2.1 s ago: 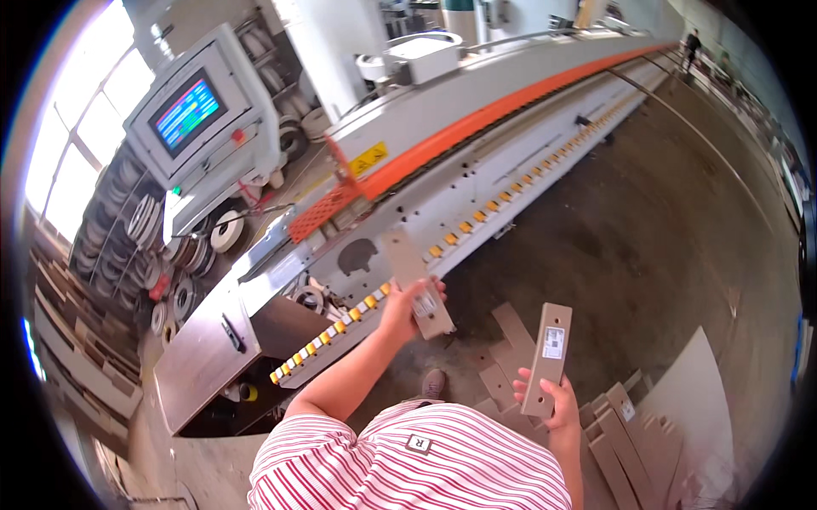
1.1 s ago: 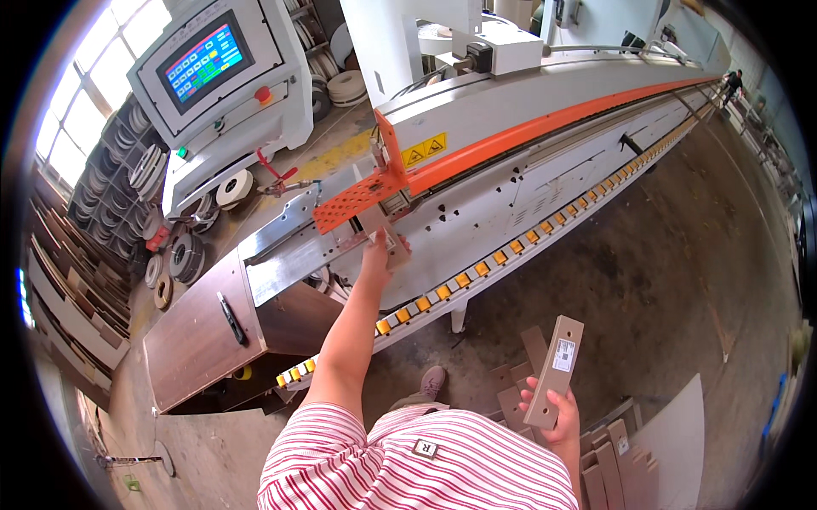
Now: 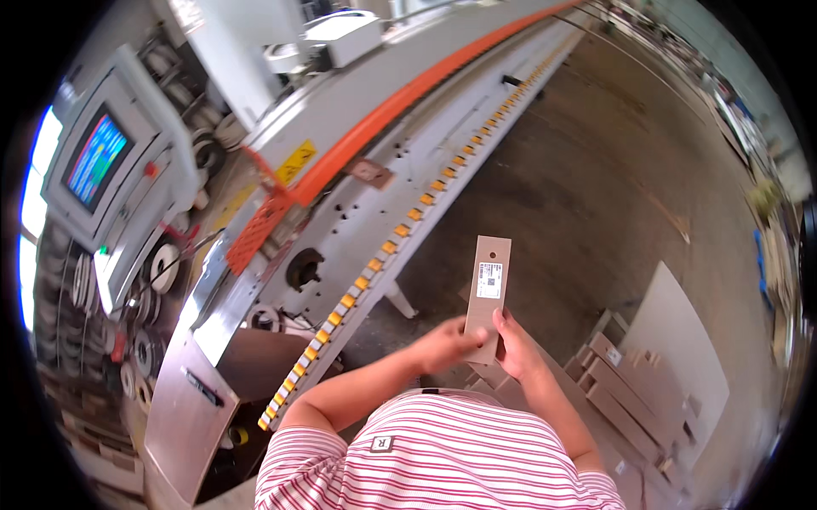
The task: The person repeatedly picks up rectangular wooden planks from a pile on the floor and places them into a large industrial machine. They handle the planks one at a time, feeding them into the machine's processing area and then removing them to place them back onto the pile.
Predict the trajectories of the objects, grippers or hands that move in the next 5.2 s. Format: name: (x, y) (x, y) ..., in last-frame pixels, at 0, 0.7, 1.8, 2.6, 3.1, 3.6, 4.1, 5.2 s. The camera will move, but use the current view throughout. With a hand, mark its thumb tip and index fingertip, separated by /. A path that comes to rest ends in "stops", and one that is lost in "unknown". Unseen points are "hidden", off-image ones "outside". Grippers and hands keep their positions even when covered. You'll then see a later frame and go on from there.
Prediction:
short brown plank with label: (486, 300) (259, 263) (342, 199) (569, 173) stops
long brown plank with label: hidden hidden hidden (618, 448) (622, 450) (627, 442) (612, 440) (454, 370)
left hand: (484, 332)/(487, 324) (294, 256)/(299, 254) (309, 203)/(319, 196) (435, 353)/(437, 356) (460, 362)/(460, 366) (465, 373)/(465, 376) (484, 370)/(478, 365) (308, 247)/(314, 250)
right hand: (501, 310)/(483, 304) (492, 336)/(482, 341) (535, 376)/(532, 380) (541, 402)/(538, 385) (540, 393)/(535, 384) (550, 378)/(550, 365) (534, 387)/(548, 368) (518, 384)/(531, 391)

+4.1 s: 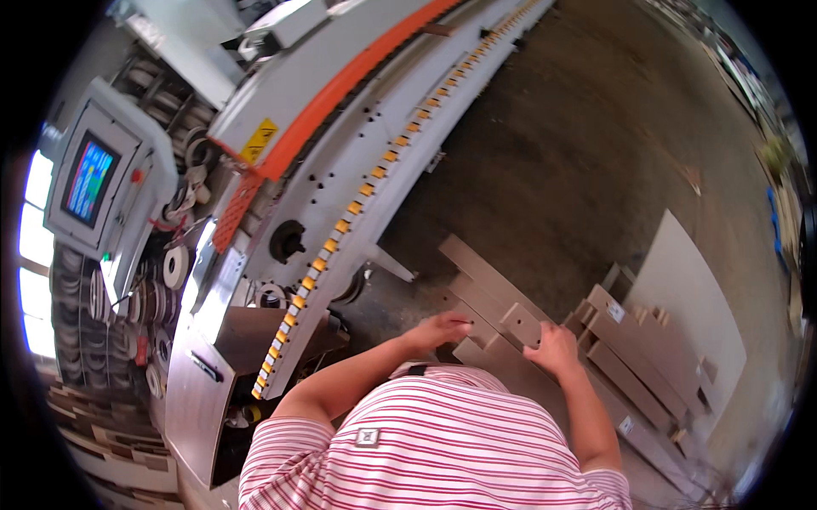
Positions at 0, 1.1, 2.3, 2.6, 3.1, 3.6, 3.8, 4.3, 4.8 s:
long brown plank with label: (610, 408) (409, 323) (405, 296) (409, 288) (479, 241) (555, 211) stops
long brown plank: hidden hidden hidden hidden hidden (571, 433) (572, 435) (530, 362) (476, 340)
left hand: (466, 327)/(465, 323) (286, 219)/(294, 220) (283, 206)/(300, 207) (284, 202)/(301, 203) (326, 168)/(327, 172) (460, 350)/(458, 347) (469, 349)/(465, 349) (410, 253)/(419, 244) (333, 217)/(331, 222)
right hand: (527, 346)/(542, 324) (504, 342)/(521, 350) (495, 319)/(512, 330) (498, 311)/(515, 324) (526, 271)/(537, 262) (496, 378)/(511, 347) (496, 393)/(511, 358) (549, 401)/(543, 381) (550, 407)/(556, 410)

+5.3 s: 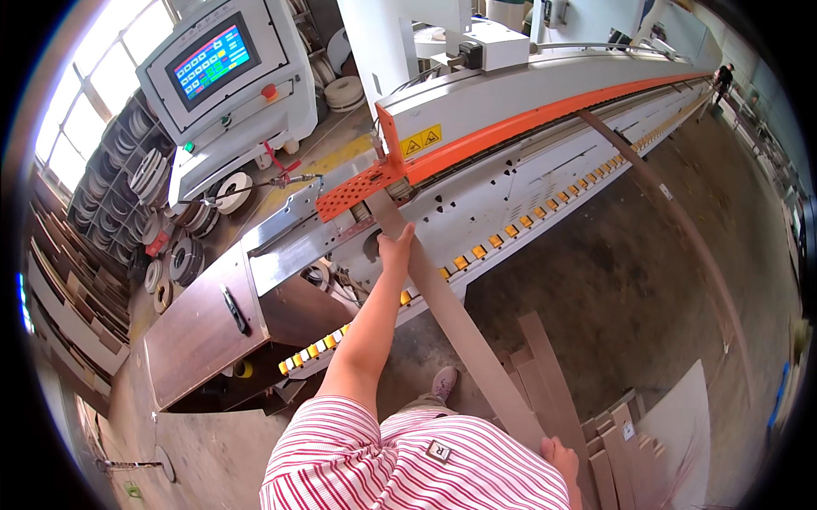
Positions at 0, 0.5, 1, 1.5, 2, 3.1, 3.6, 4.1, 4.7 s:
long brown plank: (495, 382) (499, 372) (506, 360) (577, 355) (749, 275) stops
long brown plank with holes and label: hidden hidden hidden hidden (566, 496) (498, 399) (492, 371) (499, 363) (580, 354)
left hand: (412, 226)/(395, 233) (407, 214)/(398, 226) (416, 207)/(410, 219) (456, 202)/(442, 191) (510, 394)/(508, 398) (415, 235)/(387, 244) (413, 224)/(386, 232) (420, 220)/(394, 229) (455, 202)/(446, 203)
right hand: (543, 441)/(549, 449) (543, 420)/(548, 430) (556, 411)/(559, 422) (577, 393)/(594, 383) (517, 442)/(537, 426) (532, 436)/(535, 445) (520, 398)/(525, 410) (530, 392)/(534, 403) (591, 381)/(602, 372)

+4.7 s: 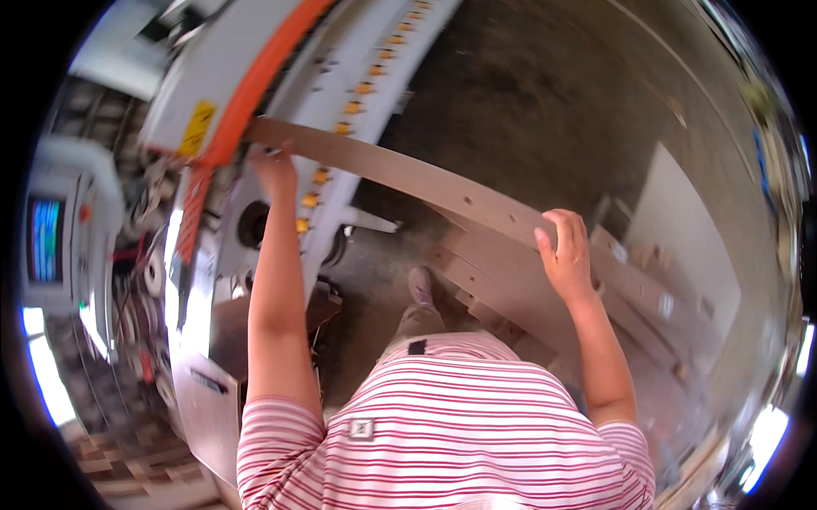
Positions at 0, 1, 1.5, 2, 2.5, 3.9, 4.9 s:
long brown plank with holes and label: (511, 218) (699, 135) stops
long brown plank: hidden (623, 332) (565, 354) (590, 373) hidden hidden hidden
medium-length thick brown plank: (638, 330) (638, 330) (637, 333) (582, 294) (477, 301) (327, 284) (251, 243)
left hand: (286, 140)/(282, 146) (411, 182)/(415, 182) (371, 245)/(374, 246) (537, 309)/(535, 277) (494, 277)/(499, 272) (279, 205)/(293, 210) (243, 196)/(259, 204)
right hand: (544, 238)/(552, 223) (574, 338)/(598, 319) (604, 322)/(610, 305) (577, 279)/(556, 276) (448, 278)/(435, 246) (470, 288)/(473, 295) (392, 249)/(394, 258)

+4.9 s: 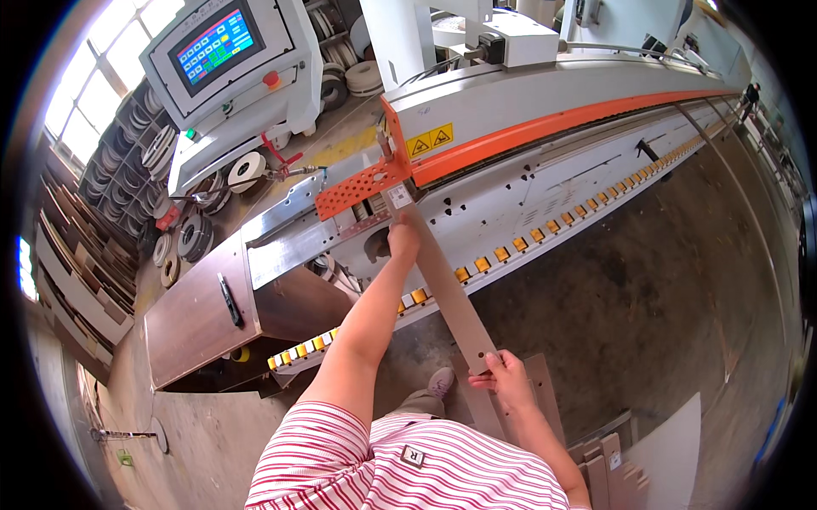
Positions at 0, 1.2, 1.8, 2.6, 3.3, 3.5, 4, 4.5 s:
long brown plank: hidden (527, 495) (523, 464) (493, 401) (497, 392) (504, 390) (558, 390) (623, 392)
medium-length thick brown plank: (443, 283) (662, 160) stops
left hand: (401, 211)/(402, 226) (462, 340)/(460, 344) (442, 307)/(446, 311) (422, 223)/(393, 230) (423, 219)/(397, 226) (428, 216)/(402, 223) (461, 197)/(450, 204) (465, 371)/(468, 361)
right hand: (490, 353)/(484, 360) (501, 475)/(518, 460) (524, 479)/(528, 480) (523, 475)/(536, 478) (540, 469)/(546, 472) (546, 467)/(550, 471) (582, 431)/(594, 430) (518, 439)/(536, 428)

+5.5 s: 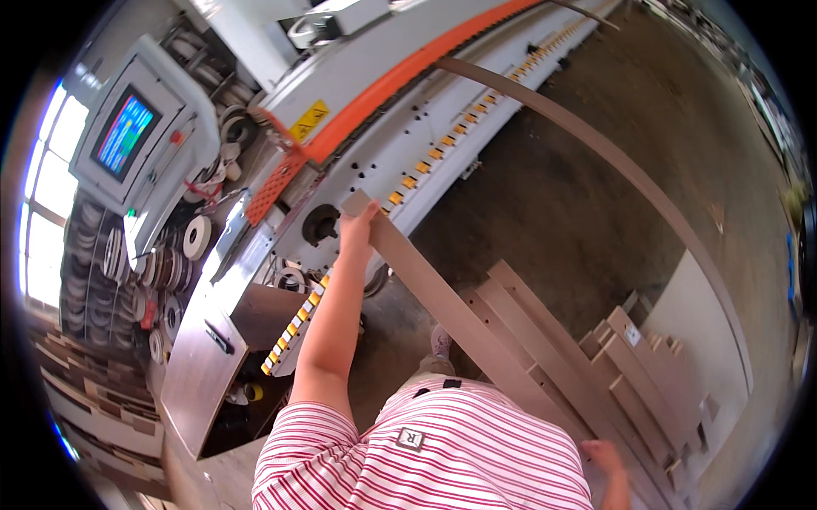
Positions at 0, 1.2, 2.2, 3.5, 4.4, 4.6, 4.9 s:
long brown plank with holes and label: (517, 380) (473, 324) (481, 314) (683, 210) stops
long brown plank: hidden hidden hidden (597, 421) (586, 424) (551, 394) (504, 367)
left hand: (374, 201)/(371, 204) (334, 196)/(320, 215) (338, 187)/(327, 203) (475, 298)/(473, 288) (423, 284)/(436, 280) (389, 245)/(395, 244) (340, 206)/(340, 217)
right hand: (581, 440)/(582, 447) (527, 375)/(549, 384) (541, 357)/(560, 370) (525, 375)/(544, 356) (485, 337)/(485, 331) (517, 373)/(520, 360) (576, 426)/(586, 432)

